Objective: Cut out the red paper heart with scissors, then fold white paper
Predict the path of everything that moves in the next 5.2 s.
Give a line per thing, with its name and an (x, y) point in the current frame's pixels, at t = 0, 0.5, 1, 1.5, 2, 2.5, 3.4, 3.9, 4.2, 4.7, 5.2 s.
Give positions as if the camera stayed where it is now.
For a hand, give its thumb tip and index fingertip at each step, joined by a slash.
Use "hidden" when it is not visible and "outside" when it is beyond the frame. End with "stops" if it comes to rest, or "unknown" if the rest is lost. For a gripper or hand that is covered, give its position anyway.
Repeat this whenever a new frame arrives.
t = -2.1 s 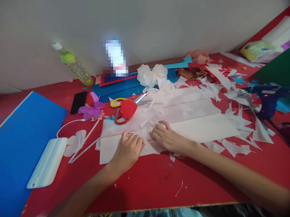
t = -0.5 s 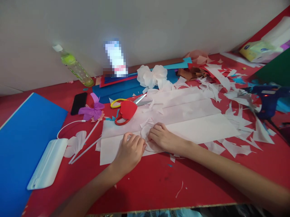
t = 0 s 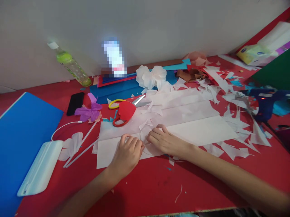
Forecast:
left hand: (142, 145)/(140, 150) (140, 147)/(139, 151) (139, 149)/(139, 153) (139, 148)/(138, 152) (136, 148)/(136, 152) (136, 146)/(137, 149) (137, 147)/(137, 149) stops
right hand: (154, 140)/(152, 142) (153, 141)/(151, 141) (151, 141)/(149, 141) (150, 140)/(149, 141) (158, 142)/(156, 133) (155, 141)/(152, 139) (155, 140)/(152, 141) (154, 141)/(152, 142) (153, 141)/(151, 143) (153, 140)/(153, 143) (147, 142)/(147, 144)

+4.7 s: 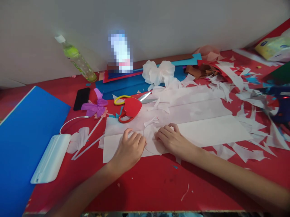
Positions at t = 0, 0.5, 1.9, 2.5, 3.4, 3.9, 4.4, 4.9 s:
white paper petal: (152, 140) (150, 138) (148, 134) stops
right hand: (160, 138)/(160, 140) (154, 140)/(153, 141) (154, 135)/(154, 136) (157, 136)/(156, 136) (158, 134)/(157, 135) (159, 131)/(158, 133) (159, 136)/(159, 137) (161, 133)/(160, 136)

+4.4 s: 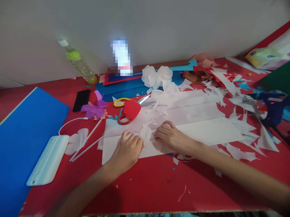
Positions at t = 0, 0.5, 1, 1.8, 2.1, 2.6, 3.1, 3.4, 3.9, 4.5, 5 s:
right hand: (157, 137)/(157, 138) (159, 134)/(158, 137) (158, 137)/(157, 138) (152, 143)/(152, 145) (152, 142)/(152, 145) (150, 142)/(151, 145) (153, 143)/(152, 147) (153, 143)/(150, 147) (154, 143)/(152, 146) (159, 143)/(158, 146) (164, 144)/(162, 147)

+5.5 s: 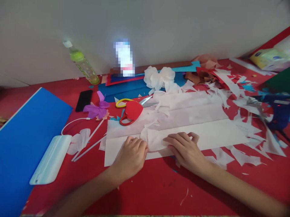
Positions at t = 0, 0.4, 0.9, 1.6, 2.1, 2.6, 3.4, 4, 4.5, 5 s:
left hand: (146, 148)/(145, 151) (144, 145)/(143, 148) (142, 146)/(143, 148) (144, 146)/(143, 149) (143, 147)/(144, 150) (141, 148)/(142, 150) (142, 146)/(142, 148) stops
right hand: (172, 144)/(166, 143) (161, 145)/(153, 140) (156, 147)/(150, 137) (155, 143)/(156, 145) (157, 143)/(158, 145) (160, 144)/(159, 145) (162, 143)/(160, 147) (158, 146)/(159, 150) (159, 142)/(159, 147) (161, 143)/(160, 146)

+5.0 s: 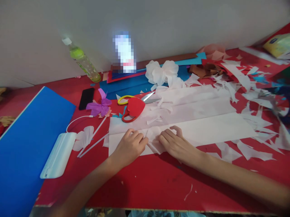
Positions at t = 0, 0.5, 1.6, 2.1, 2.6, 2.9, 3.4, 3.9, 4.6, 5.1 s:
white paper petal: (155, 139) (155, 139) (157, 140) (158, 139) (157, 138) (157, 138) (157, 137) (160, 136) stops
left hand: (143, 141)/(143, 144) (143, 142)/(144, 144) (149, 146)/(148, 151) (148, 146)/(147, 151) (147, 147)/(147, 154) (147, 147)/(146, 153) (149, 146)/(147, 151) (153, 146)/(151, 149) (154, 149)/(155, 150) (155, 147)/(154, 149)
right hand: (164, 139)/(163, 143) (165, 141)/(164, 145) (164, 148)/(165, 152) (173, 148)/(169, 151) (165, 147)/(162, 151) (166, 146)/(165, 150) (165, 149)/(162, 151) (164, 151)/(159, 151) (163, 146)/(162, 148) (165, 147)/(164, 150)

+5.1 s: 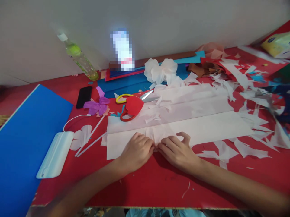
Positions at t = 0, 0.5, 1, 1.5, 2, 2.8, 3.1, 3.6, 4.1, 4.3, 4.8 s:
white paper petal: (159, 134) (159, 136) (159, 141) (159, 142) (164, 147) (164, 145) (164, 142) (163, 140) (163, 140) (162, 139) (165, 130)
left hand: (153, 146)/(152, 148) (150, 146)/(151, 149) (148, 146)/(148, 149) (146, 146)/(147, 149) (147, 144)/(149, 146) (150, 140)/(147, 142) (149, 137)/(147, 139) (149, 137)/(149, 137) (149, 136)/(150, 136) (149, 136)/(150, 137) (154, 139)/(153, 141)
right hand: (164, 146)/(162, 148) (169, 144)/(170, 148) (164, 144)/(156, 138) (171, 138)/(162, 134) (176, 127)/(157, 144) (170, 132)/(157, 134) (172, 131)/(160, 131) (177, 125)/(158, 128) (180, 123)/(161, 126) (178, 124)/(161, 124) (162, 142)/(159, 130)

